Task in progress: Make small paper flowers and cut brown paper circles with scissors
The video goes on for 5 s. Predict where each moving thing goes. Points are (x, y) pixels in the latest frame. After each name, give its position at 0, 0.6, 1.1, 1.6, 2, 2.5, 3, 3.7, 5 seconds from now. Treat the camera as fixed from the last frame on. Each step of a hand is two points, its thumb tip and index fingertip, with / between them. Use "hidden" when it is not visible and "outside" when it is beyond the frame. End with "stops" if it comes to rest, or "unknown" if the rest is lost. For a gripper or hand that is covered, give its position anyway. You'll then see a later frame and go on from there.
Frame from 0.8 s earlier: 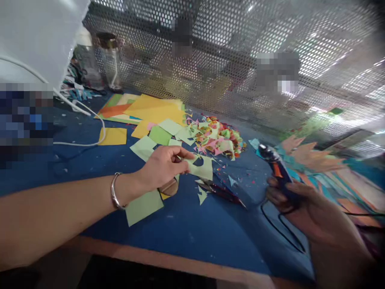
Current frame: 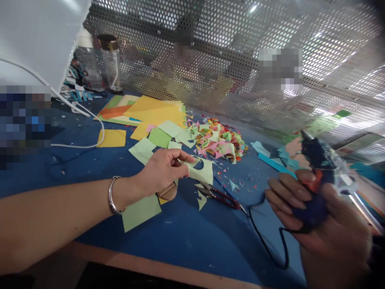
blue hot glue gun: (319, 167) (251, 198) (246, 198) (254, 177) (238, 174) (232, 177) (237, 175) (244, 176) (241, 190)
small folded green paper piece: (190, 167) (193, 172) (194, 173) (199, 178) (201, 183) (199, 187) (205, 192) (201, 175) (192, 165)
left hand: (187, 171)/(193, 163) (190, 174)/(195, 166) (191, 177)/(195, 170) (197, 184)/(199, 165) (198, 190)/(200, 166) (202, 189)/(197, 178) (208, 196)/(207, 190) (198, 180)/(194, 176) (189, 163)/(186, 165)
right hand: (315, 180)/(305, 186) (228, 204)/(227, 208) (225, 208)/(223, 206) (233, 182)/(233, 198) (213, 182)/(211, 186) (208, 184)/(207, 190) (212, 182)/(211, 189) (219, 182)/(217, 195) (221, 192)/(212, 191)

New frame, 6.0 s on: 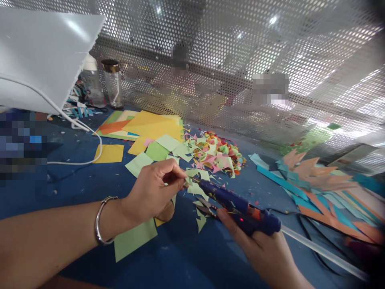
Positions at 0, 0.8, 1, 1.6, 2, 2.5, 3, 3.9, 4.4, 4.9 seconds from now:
blue hot glue gun: (244, 210) (255, 206) (267, 199) (257, 202) (265, 225) stops
small folded green paper piece: (189, 183) (199, 187) (198, 186) (200, 203) (197, 200) (194, 201) (199, 203) (200, 197) (200, 200) (198, 201)
left hand: (184, 180)/(184, 184) (195, 184)/(189, 185) (198, 190)/(189, 188) (204, 203)/(193, 197) (200, 208)/(189, 196) (192, 204)/(195, 191) (198, 208)/(194, 206) (198, 192)/(196, 199) (199, 195)/(199, 196) (204, 201)/(200, 195)
right hand: (226, 215)/(212, 208) (232, 210)/(230, 222) (248, 208)/(259, 233) (256, 210)/(258, 208) (198, 210)/(200, 205) (201, 205)/(201, 209) (205, 204)/(203, 210) (207, 201)/(207, 208) (206, 205)/(207, 215) (202, 210)/(199, 212)

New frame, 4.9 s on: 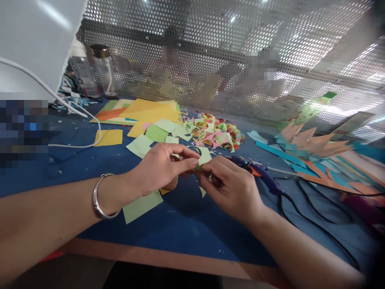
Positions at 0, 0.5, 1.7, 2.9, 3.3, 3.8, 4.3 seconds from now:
left hand: (204, 163)/(199, 162) (199, 161)/(196, 160) (202, 166)/(200, 167) (201, 168)/(194, 171) (203, 168)/(194, 171) (204, 170)/(197, 171) (203, 172)/(196, 172)
right hand: (203, 175)/(200, 176) (202, 172)/(200, 174) (203, 174)/(202, 178) (200, 177)/(199, 179) (201, 175)/(201, 180) (200, 174)/(203, 182) (199, 174)/(203, 184)

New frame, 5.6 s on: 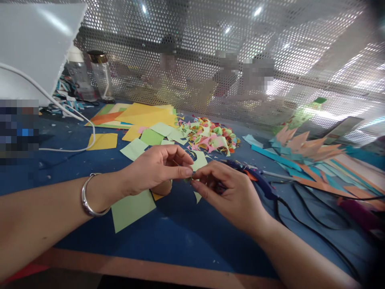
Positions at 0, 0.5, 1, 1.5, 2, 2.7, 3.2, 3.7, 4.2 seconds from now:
small folded green paper piece: (192, 176) (192, 173) (194, 169) (191, 169) (187, 168) (187, 175) (190, 178) (190, 181) (189, 183)
left hand: (197, 173)/(192, 165) (194, 168)/(194, 166) (197, 173)/(187, 167) (192, 168)/(184, 170) (185, 169)/(183, 163) (180, 176)/(185, 168) (188, 177)/(189, 174) (185, 179)/(189, 176) (192, 184)/(187, 171)

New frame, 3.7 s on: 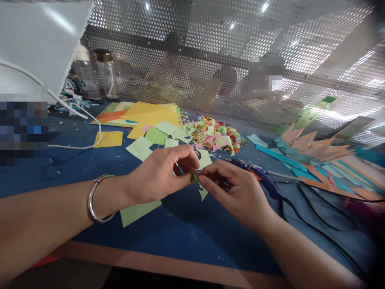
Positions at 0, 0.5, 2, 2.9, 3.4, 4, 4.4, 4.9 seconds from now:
blue hot glue gun: (261, 174) (261, 174) (261, 174) (261, 170) (310, 148) (261, 149) (249, 171) (241, 179)
small folded green paper piece: (196, 178) (195, 181) (191, 169) (191, 167) (192, 167) (191, 162) (191, 167) (190, 172)
left hand: (191, 177)/(195, 174) (198, 182)/(193, 169) (188, 164)/(188, 164) (187, 163)/(187, 162) (188, 163)/(187, 156) (187, 161)/(186, 154) (188, 164)/(185, 160) (187, 168)/(187, 165)
right hand: (199, 177)/(200, 183) (202, 177)/(203, 184) (209, 173)/(208, 176) (267, 177)/(271, 186) (308, 158)/(304, 163) (248, 157)/(250, 168) (232, 181)/(238, 198) (230, 187)/(234, 192)

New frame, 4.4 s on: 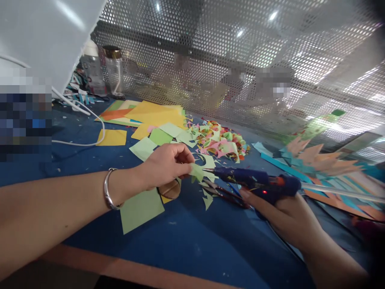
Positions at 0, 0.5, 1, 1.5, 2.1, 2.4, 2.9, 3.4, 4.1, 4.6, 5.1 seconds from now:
blue hot glue gun: (260, 183) (250, 190) (247, 191) (246, 191) (257, 180) (263, 174) (255, 180) (259, 182) (268, 187) stops
small folded green paper piece: (197, 173) (196, 179) (196, 182) (196, 183) (196, 182) (200, 179) (205, 176) (206, 173) (204, 179) (200, 184) (189, 193)
brown paper circle: (171, 189) (171, 189) (171, 189) (171, 189) (171, 189) (171, 189) (171, 189) (171, 189) (171, 189) (171, 189) (172, 182)
left hand: (193, 170)/(192, 165) (192, 174)/(193, 171) (192, 175)/(193, 174) (193, 177)/(193, 174) (193, 179)/(194, 176) (197, 174)/(197, 174) (199, 172)/(196, 170) (200, 170)/(197, 168) (206, 175)/(197, 179) (187, 175)/(183, 173) (170, 184)/(168, 175)
right hand: (240, 191)/(245, 209) (236, 197)/(240, 202) stops

